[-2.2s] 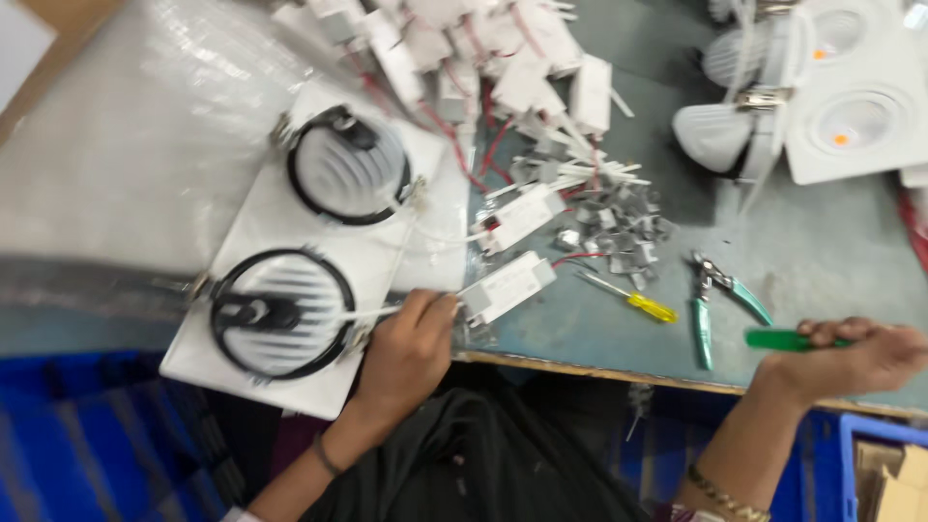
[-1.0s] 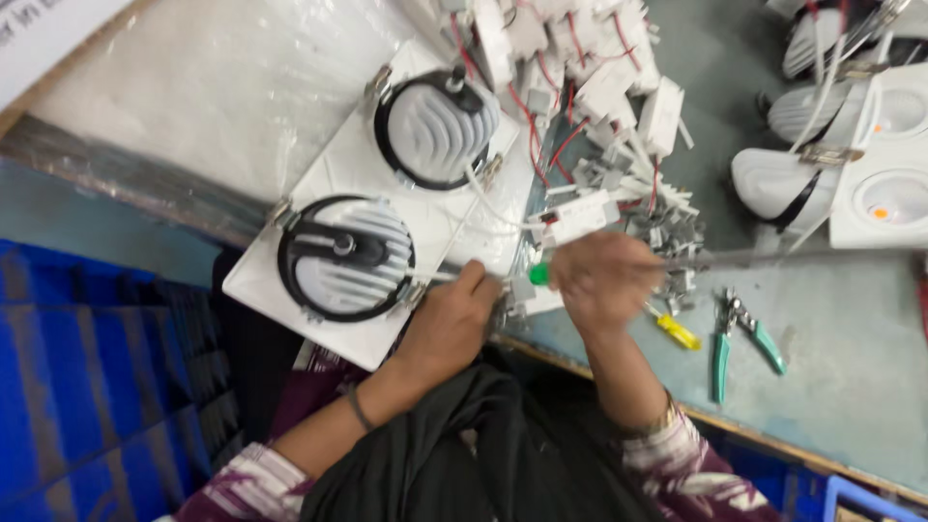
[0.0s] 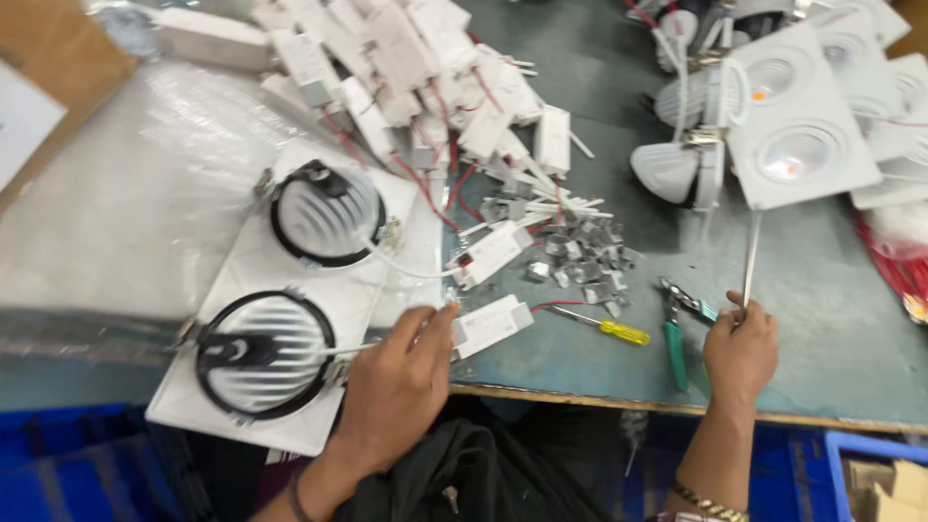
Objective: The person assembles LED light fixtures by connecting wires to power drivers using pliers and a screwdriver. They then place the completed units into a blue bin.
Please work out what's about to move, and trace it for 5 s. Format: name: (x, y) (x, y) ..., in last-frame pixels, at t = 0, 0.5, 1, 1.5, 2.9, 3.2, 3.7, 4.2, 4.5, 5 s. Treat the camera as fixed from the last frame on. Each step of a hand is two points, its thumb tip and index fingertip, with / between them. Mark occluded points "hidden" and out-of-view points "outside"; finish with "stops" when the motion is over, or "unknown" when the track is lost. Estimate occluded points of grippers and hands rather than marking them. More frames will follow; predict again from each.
green-handled screwdriver: (745, 302) (701, 300) (701, 300) (701, 300) (701, 300) (701, 300) (701, 300) (721, 311) (728, 314) (849, 385)
small grey terminal cap: hidden hidden (524, 251) (463, 268) (455, 267) (457, 268) (459, 270) stops
left hand: (447, 339)/(448, 304) (479, 296)/(447, 267) (432, 286)/(433, 286) (446, 283)/(445, 280) (454, 282)/(453, 276) (456, 284)/(452, 277) (450, 288)/(449, 283) (432, 291)/(432, 283) (426, 290)/(426, 286) (435, 291)/(437, 286)
right hand: (719, 306)/(728, 290) (578, 284)/(582, 257) (515, 269)/(525, 244) (509, 279)/(476, 265) (488, 276)/(472, 251) (486, 274)/(468, 254) (484, 275)/(471, 264) (682, 239)/(687, 223) (713, 284)/(728, 284) outside/(860, 378)

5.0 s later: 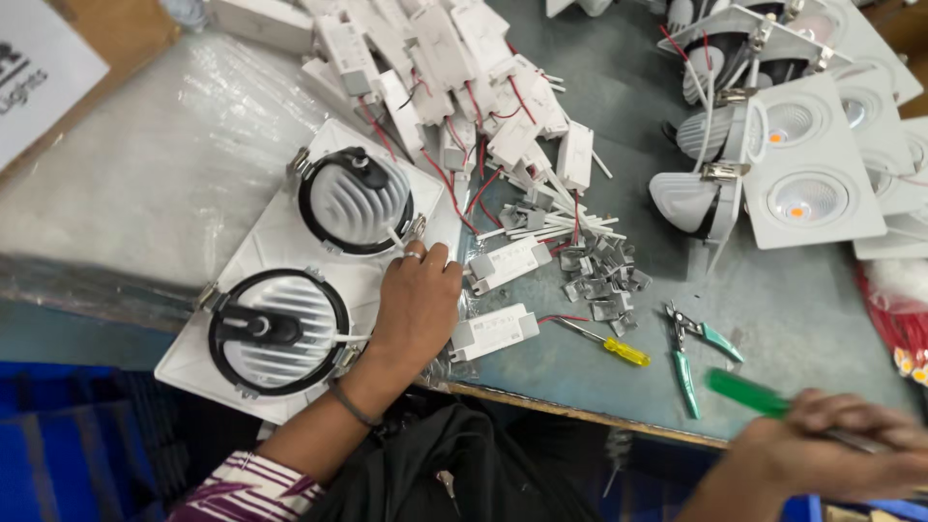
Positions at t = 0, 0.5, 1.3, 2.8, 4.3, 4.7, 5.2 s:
green-handled screwdriver: (834, 428) (764, 271) (653, 216) (701, 334) stops
white twin LED light fixture: (309, 268) (309, 268) (309, 268) (287, 255) (319, 228) (338, 238) (299, 253)
white LED driver box: (493, 332) (493, 332) (493, 332) (493, 332) (490, 347) (525, 349) outside
white LED driver box: (508, 265) (515, 260) (517, 258) (496, 258) (497, 288) (534, 261) (506, 311)
left hand: (444, 290)/(447, 285) (455, 282)/(455, 280) (455, 281)/(457, 276) (269, 219)/(229, 218) (292, 187)/(265, 196) (310, 192)/(292, 173) (253, 213)/(233, 186)
right hand: (909, 454)/(844, 422) (796, 283)/(715, 288) (573, 206)/(552, 228) (611, 304)/(628, 264) (546, 323)/(548, 305) (602, 278)/(589, 265) (609, 334)/(605, 281)

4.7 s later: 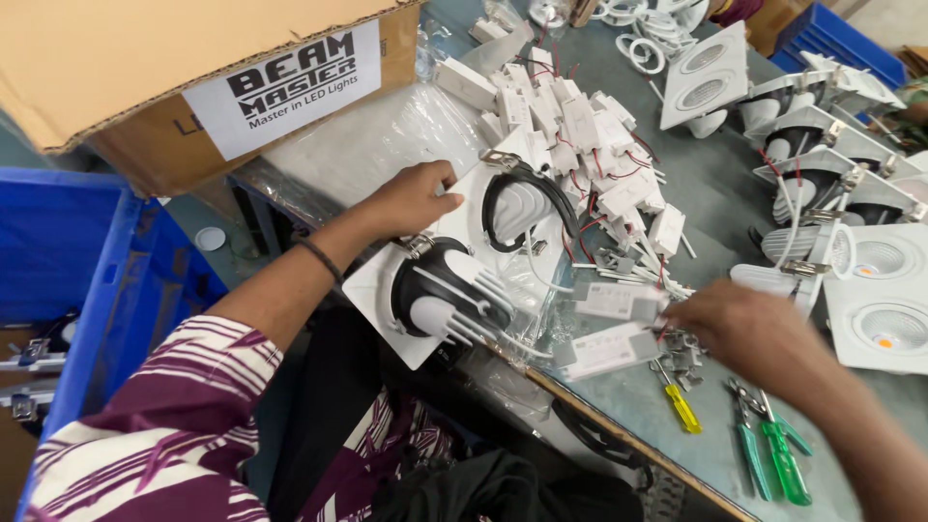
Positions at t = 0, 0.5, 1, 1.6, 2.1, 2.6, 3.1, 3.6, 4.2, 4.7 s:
white twin LED light fixture: (461, 246) (441, 235) (414, 228) (436, 205) (432, 214) (413, 211) (137, 327) outside outside (81, 519)
white LED driver box: (606, 351) (545, 363) (540, 226) (550, 284) (522, 231) (504, 224) (234, 302) (125, 406) (42, 485) (100, 437)
white LED driver box: (619, 302) (615, 282) (576, 175) (569, 249) (542, 200) (468, 211) (191, 282) (101, 399) (29, 494) (118, 462)
left hand: (463, 200)/(452, 187) (450, 185)/(440, 168) (417, 169)/(411, 146) (471, 166)/(456, 155) (475, 171)/(451, 152) (425, 174)/(409, 167) (127, 245)/(121, 282) outside outside outside
right hand: (679, 329)/(669, 317) (697, 302)/(698, 273) (621, 116)/(604, 132) (626, 219)/(602, 222) (599, 156)/(609, 178) (518, 151)/(539, 169) (143, 214)/(225, 212) unknown

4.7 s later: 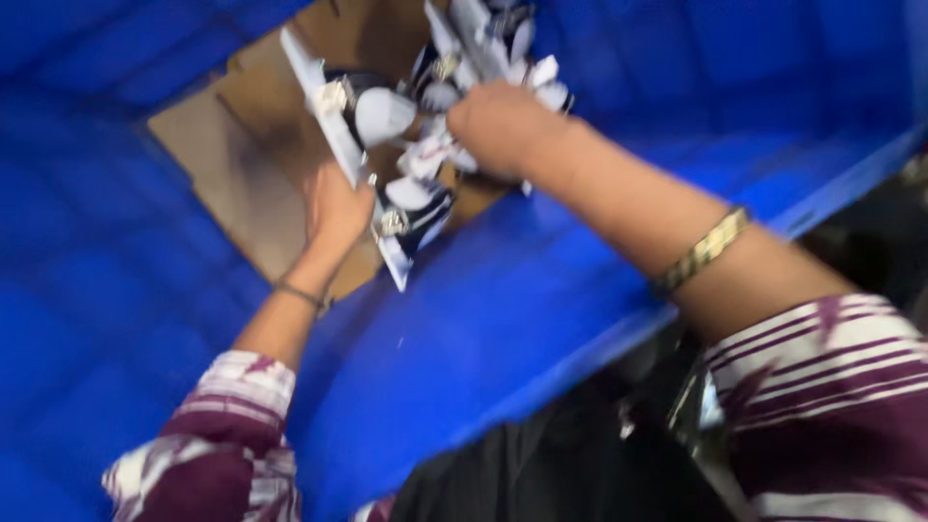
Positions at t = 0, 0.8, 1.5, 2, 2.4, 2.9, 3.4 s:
white twin LED light fixture: (370, 162) (388, 185) (404, 168) (397, 177) (368, 188) (356, 191) (357, 188)
white LED driver box: (423, 157) (419, 171) (434, 156) (413, 160) (388, 175) (376, 178) (387, 169)
left hand: (366, 174)/(365, 170) (400, 206)/(361, 168) (455, 187)/(459, 159) (400, 203)/(395, 198) (360, 205)/(354, 205) (342, 205)/(340, 200) (357, 200)/(355, 200)
right hand: (478, 138)/(477, 138) (489, 175)/(480, 176) (465, 176)/(456, 173) (469, 156)/(470, 156) (457, 209)/(448, 205) (438, 189)/(432, 182) (437, 169)/(426, 128)

